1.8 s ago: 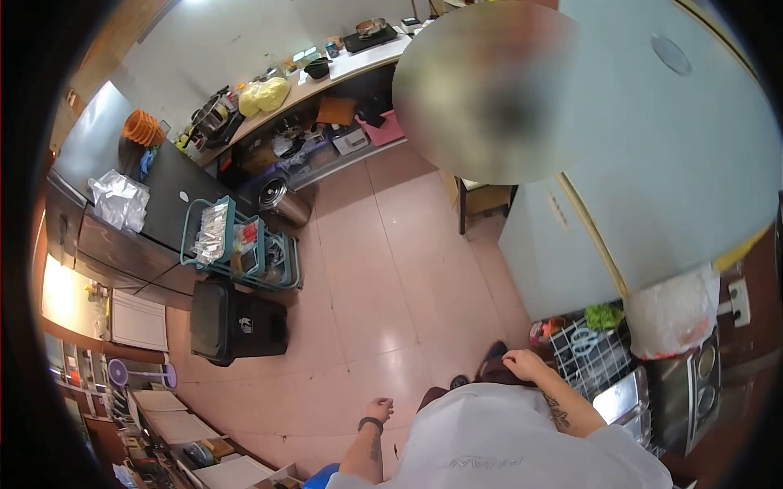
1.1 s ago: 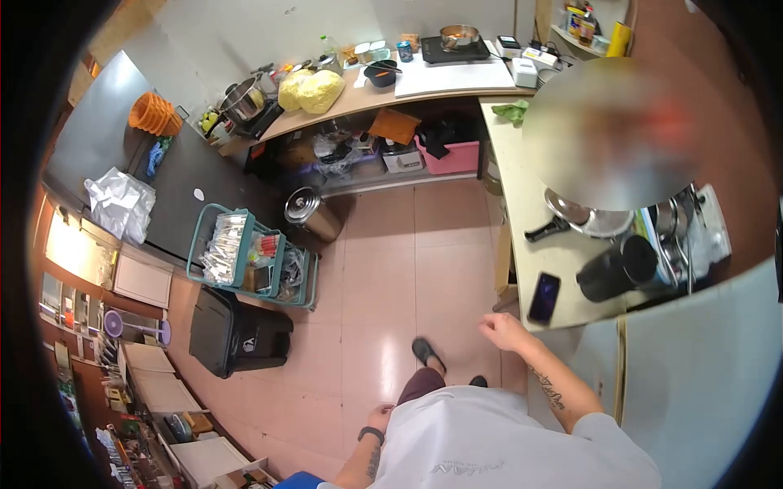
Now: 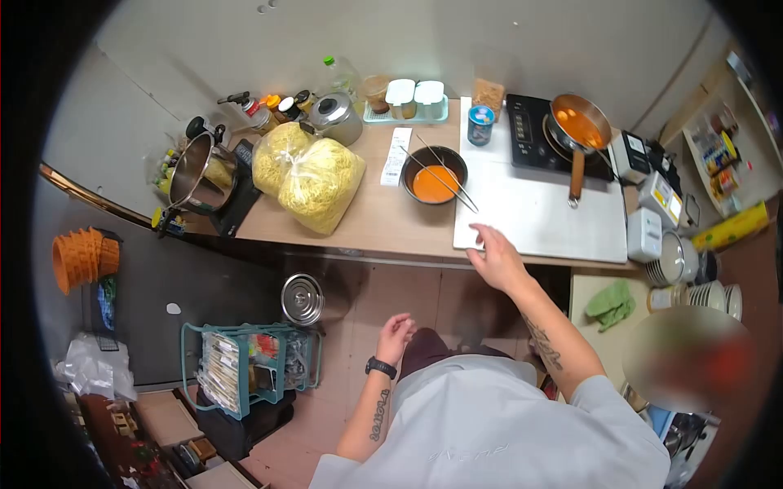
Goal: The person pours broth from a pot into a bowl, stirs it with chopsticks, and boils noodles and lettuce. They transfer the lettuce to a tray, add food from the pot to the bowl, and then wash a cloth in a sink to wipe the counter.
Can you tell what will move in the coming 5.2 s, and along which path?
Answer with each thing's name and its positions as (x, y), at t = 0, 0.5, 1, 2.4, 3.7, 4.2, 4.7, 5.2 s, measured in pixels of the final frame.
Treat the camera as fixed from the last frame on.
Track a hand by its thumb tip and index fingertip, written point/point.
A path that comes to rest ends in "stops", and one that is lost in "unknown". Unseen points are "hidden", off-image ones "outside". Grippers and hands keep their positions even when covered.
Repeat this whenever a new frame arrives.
black bowl: (434, 176) (434, 180) (438, 165) (537, 139) (542, 140) stops
metal tongs: (442, 175) (443, 162) (592, 123) (595, 125) (613, 127) (617, 125) (616, 125) (595, 127)
left hand: (409, 321)/(409, 315) (408, 195)/(408, 197) (413, 181)/(412, 184) (514, 144)/(511, 148) (519, 144)/(515, 147) stops
right hand: (472, 250)/(475, 229) (458, 177)/(462, 160) (617, 136)/(618, 131) (627, 135)/(623, 131) (641, 132)/(638, 132) (646, 131)/(644, 130) (647, 133)/(644, 131) (627, 129)/(623, 128)

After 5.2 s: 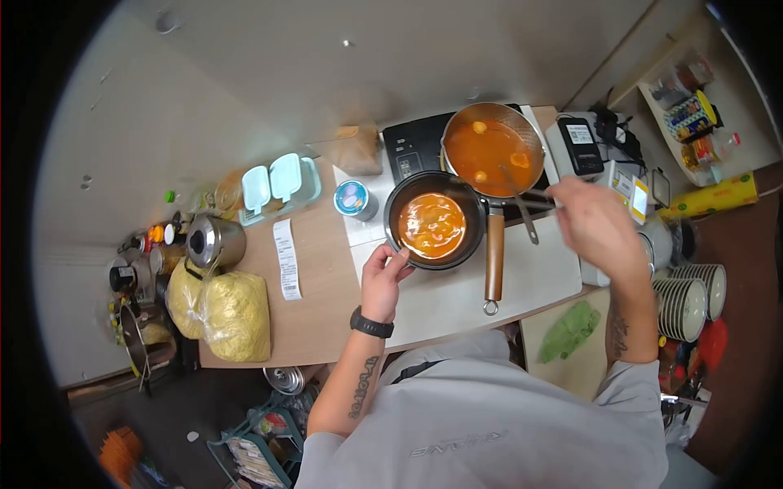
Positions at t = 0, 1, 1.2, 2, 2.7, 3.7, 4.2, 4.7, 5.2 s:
black bowl: (433, 220) (431, 217) (433, 218) (431, 215) (430, 213) (423, 219) (401, 242) (344, 303) (333, 311)
metal tongs: (511, 196) (512, 183) (473, 222) (521, 153) (513, 137) (510, 145) (464, 233) (506, 125) (535, 142)
left hand: (403, 248)/(400, 258) (400, 248)/(398, 257) (402, 248)/(400, 255) (400, 245)/(396, 253) (399, 243)/(396, 252) (391, 249)/(390, 257) (374, 274)/(372, 281) (332, 337)/(331, 343) (323, 342)/(322, 348)
right hand: (566, 211)/(560, 205) (581, 204)/(577, 198) (542, 227)/(536, 220) (577, 170)/(571, 163) (560, 152)/(556, 145) (556, 167)/(552, 159) (504, 248)/(492, 231) (517, 165)/(522, 150) (535, 194)/(546, 184)

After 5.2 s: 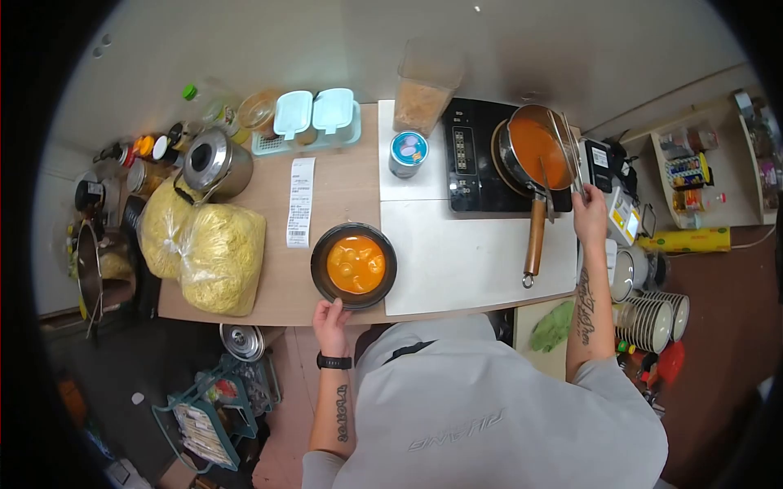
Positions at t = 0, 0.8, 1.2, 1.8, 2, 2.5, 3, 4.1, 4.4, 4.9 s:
green cloth: (553, 326) (553, 326) (553, 326) (553, 326) (553, 326) (553, 326) (553, 326) outside outside outside
left hand: (336, 299)/(334, 306) (319, 311)/(323, 312) (317, 305)/(318, 308) (305, 337)/(305, 344) (303, 334)/(303, 340) (301, 333)/(301, 338) (349, 365)/(348, 368) (505, 398)/(500, 394) (476, 472)/(475, 468) outside
right hand: (576, 193)/(583, 187) (575, 200)/(579, 188) (466, 282)/(459, 277) (474, 337)/(474, 346) (478, 361)/(479, 371) (483, 370)/(482, 378) (508, 403)/(506, 404) outside outside outside

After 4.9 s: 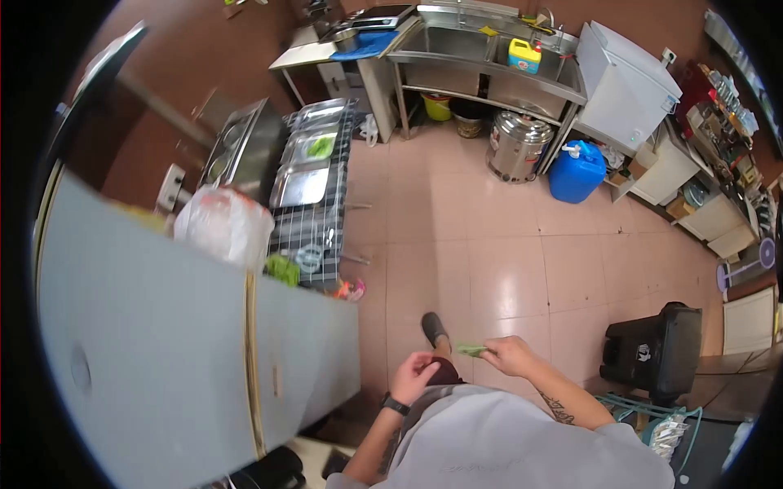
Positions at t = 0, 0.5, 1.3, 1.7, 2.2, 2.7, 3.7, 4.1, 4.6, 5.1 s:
green cloth: (472, 351) (478, 150) (445, 19) (452, 28) (467, 40) (466, 78) (461, 37) (469, 28) (453, 26) (458, 27)
left hand: (435, 365)/(431, 356) (475, 126)/(477, 129) (439, 10)/(441, 16) (449, 19)/(450, 24) (469, 26)/(467, 29) (444, 46)/(444, 50) (457, 28)/(457, 24) (462, 17)/(459, 19) (440, 16)/(437, 20) (462, 25)/(463, 23)
right hand: (482, 355)/(490, 352) (478, 140)/(485, 143) (460, 11)/(466, 13) (461, 28)/(463, 27) (472, 27)/(471, 32) (462, 75)/(461, 76) (464, 29)/(463, 30) (475, 23)/(476, 25) (465, 15)/(466, 22) (460, 21)/(459, 23)

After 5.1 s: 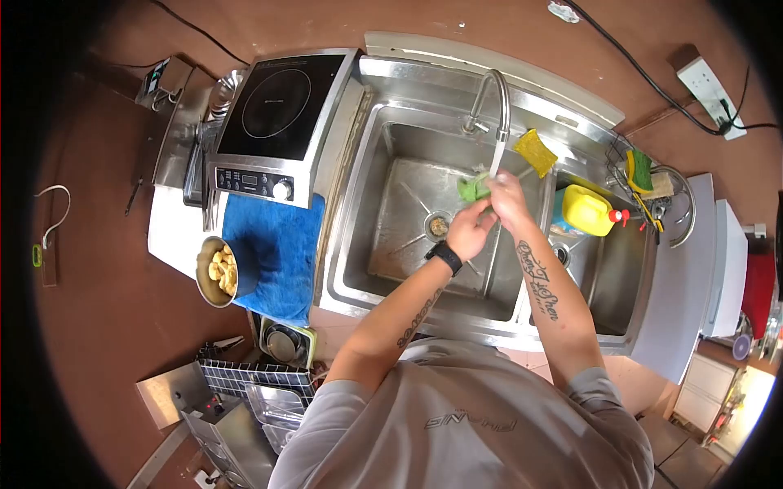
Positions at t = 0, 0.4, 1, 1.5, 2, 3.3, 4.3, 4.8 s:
green cloth: (475, 188) (480, 195) (468, 212) (487, 228) (489, 226) (462, 216) (463, 226) (474, 232)
left hand: (490, 219)/(493, 199) (474, 168)/(472, 162) (476, 215)/(484, 215) (469, 178)/(473, 185) (471, 195)/(484, 205) (477, 232)/(469, 232) (458, 226)/(461, 242) (461, 228)/(460, 220)
right hand: (484, 180)/(480, 177) (498, 161)/(497, 148) (495, 182)/(486, 187) (517, 209)/(515, 228) (502, 189)/(492, 187) (445, 190)/(448, 197) (474, 222)/(459, 210) (466, 246)/(477, 251)

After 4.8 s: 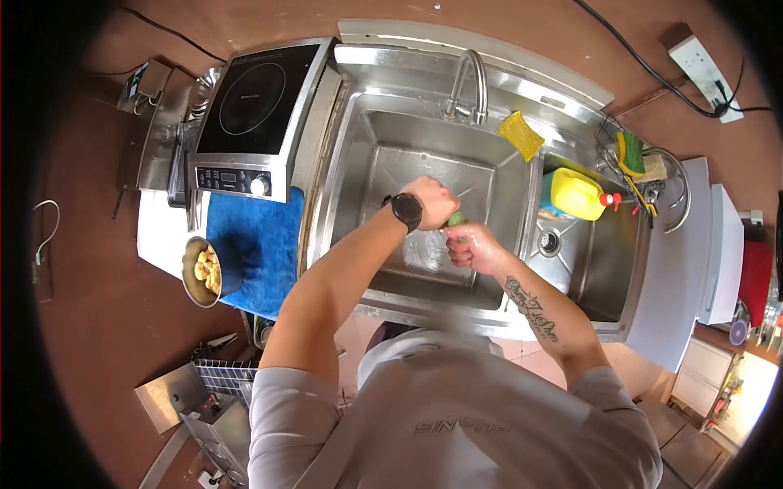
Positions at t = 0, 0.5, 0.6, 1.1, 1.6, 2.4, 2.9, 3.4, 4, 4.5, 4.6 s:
green cloth: (455, 220) (393, 226) (384, 230) (511, 356) (469, 483) outside outside outside outside outside outside
left hand: (441, 216)/(440, 208) (392, 226)/(381, 223) (382, 238)/(375, 237) (495, 370)/(477, 363) (490, 473)/(485, 470) outside outside outside outside outside outside
right hand: (447, 235)/(458, 240) (470, 266)/(484, 245) (453, 296)/(466, 273) (489, 405)/(494, 393) outside/(475, 485) outside outside outside outside outside outside

